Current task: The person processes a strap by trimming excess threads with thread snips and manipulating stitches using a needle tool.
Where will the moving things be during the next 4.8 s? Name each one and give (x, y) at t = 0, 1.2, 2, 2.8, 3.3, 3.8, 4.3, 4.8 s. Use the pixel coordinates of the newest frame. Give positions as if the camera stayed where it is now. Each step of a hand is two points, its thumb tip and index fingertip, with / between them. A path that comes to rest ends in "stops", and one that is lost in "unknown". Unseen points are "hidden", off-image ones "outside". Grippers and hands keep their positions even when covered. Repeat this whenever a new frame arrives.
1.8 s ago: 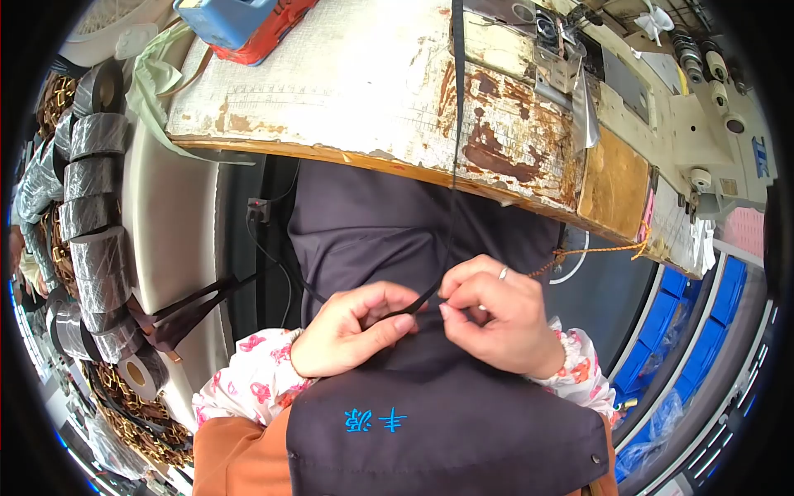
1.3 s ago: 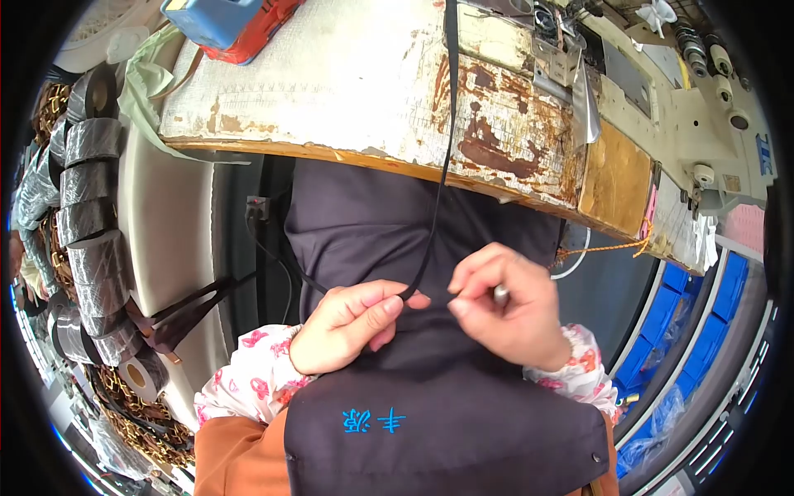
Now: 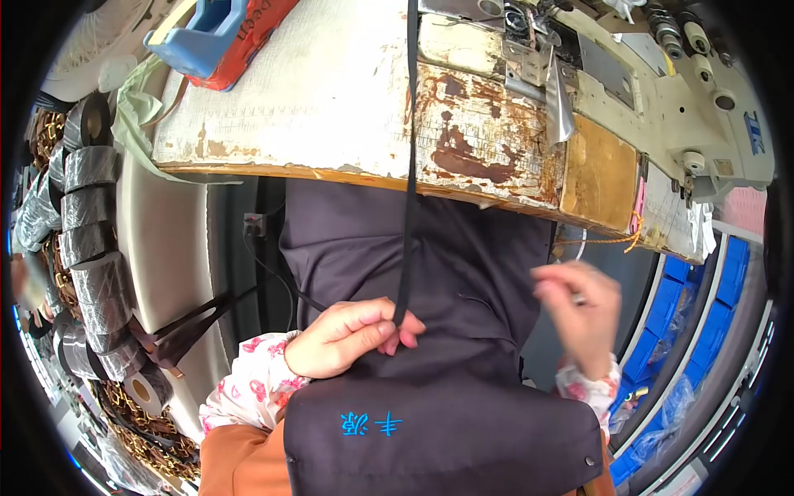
long black strap: (407, 254) (402, 242) (400, 242) (404, 244) (401, 248) (480, 245) (405, 239) (418, 223)
white-handled needle tool: (578, 299) (415, 289) (416, 294) (408, 300) (412, 314) (452, 296) (430, 290) (428, 297)
left hand: (391, 328)/(416, 329) (387, 309)/(397, 285) (384, 306)/(396, 298) (384, 307)/(393, 299) (385, 313)/(393, 310) (388, 334)/(400, 355) (366, 344)/(379, 371) (373, 324)/(389, 317)
right hand: (539, 288)/(543, 266) (460, 307)/(425, 274) (455, 307)/(423, 277) (459, 316)/(419, 285) (422, 321)/(411, 319) (450, 292)/(455, 334) (410, 299)/(399, 284) (382, 303)/(417, 310)

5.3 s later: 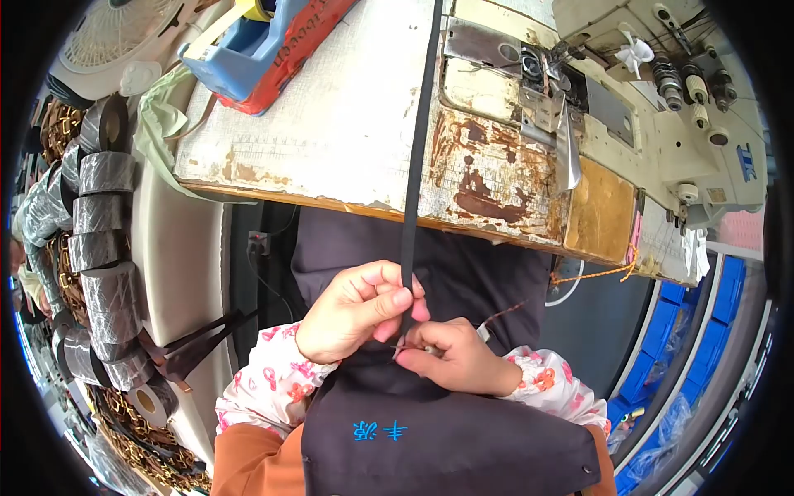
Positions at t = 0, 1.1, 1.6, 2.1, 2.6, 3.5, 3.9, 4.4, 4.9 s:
long black strap: (408, 248) (434, 242) (420, 236) (414, 232) (396, 208) (426, 258) (438, 234) (452, 195) (446, 209)
white-handled needle tool: (428, 350) (457, 298) (415, 335) (398, 341) (391, 354) hidden hidden (615, 202) (615, 202)
thread snips on orange cord: (635, 231) (635, 231) (635, 231) (635, 231) (635, 231) hidden hidden (643, 205) (666, 204)
left hand: (409, 294)/(422, 290) (408, 330)/(427, 333) (410, 284)/(425, 279) (407, 272)/(422, 264) (383, 226)/(414, 222) (392, 303)/(423, 283) (405, 290)/(431, 273) (435, 236)/(456, 216) (435, 260)/(461, 250)
right hand: (400, 360)/(411, 353) (422, 303)/(434, 311) (398, 340)/(419, 341) (393, 348)/(413, 346) (387, 359)/(405, 355) (632, 209)/(629, 197) (638, 175)/(638, 148) (645, 211)/(652, 200) (671, 208)/(673, 201)

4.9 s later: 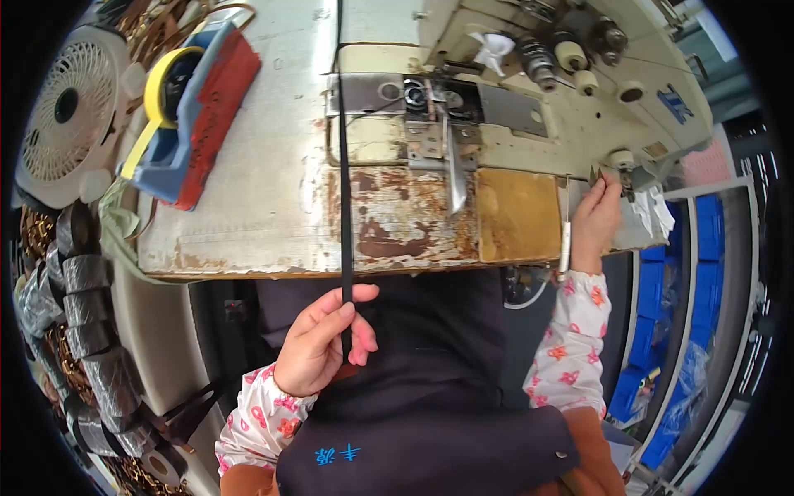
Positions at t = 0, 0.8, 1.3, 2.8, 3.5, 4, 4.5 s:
long black strap: (347, 260) (369, 266) (411, 263) (349, 311) (356, 322) stops
thread snips on orange cord: (597, 180) (503, 276) (579, 276) (367, 363) (373, 375) (367, 370) (369, 368)
left hand: (346, 307)/(371, 292) (383, 317)/(401, 314) (413, 307)/(422, 292) (351, 382)/(371, 357) (341, 376)/(363, 358) (340, 376)/(358, 359) unknown
right hand: (599, 183)/(601, 176) (490, 274)/(493, 273) (573, 289)/(565, 276) (383, 367)/(369, 345) (383, 375)/(378, 348) (384, 374)/(370, 348) (385, 370)/(371, 344)

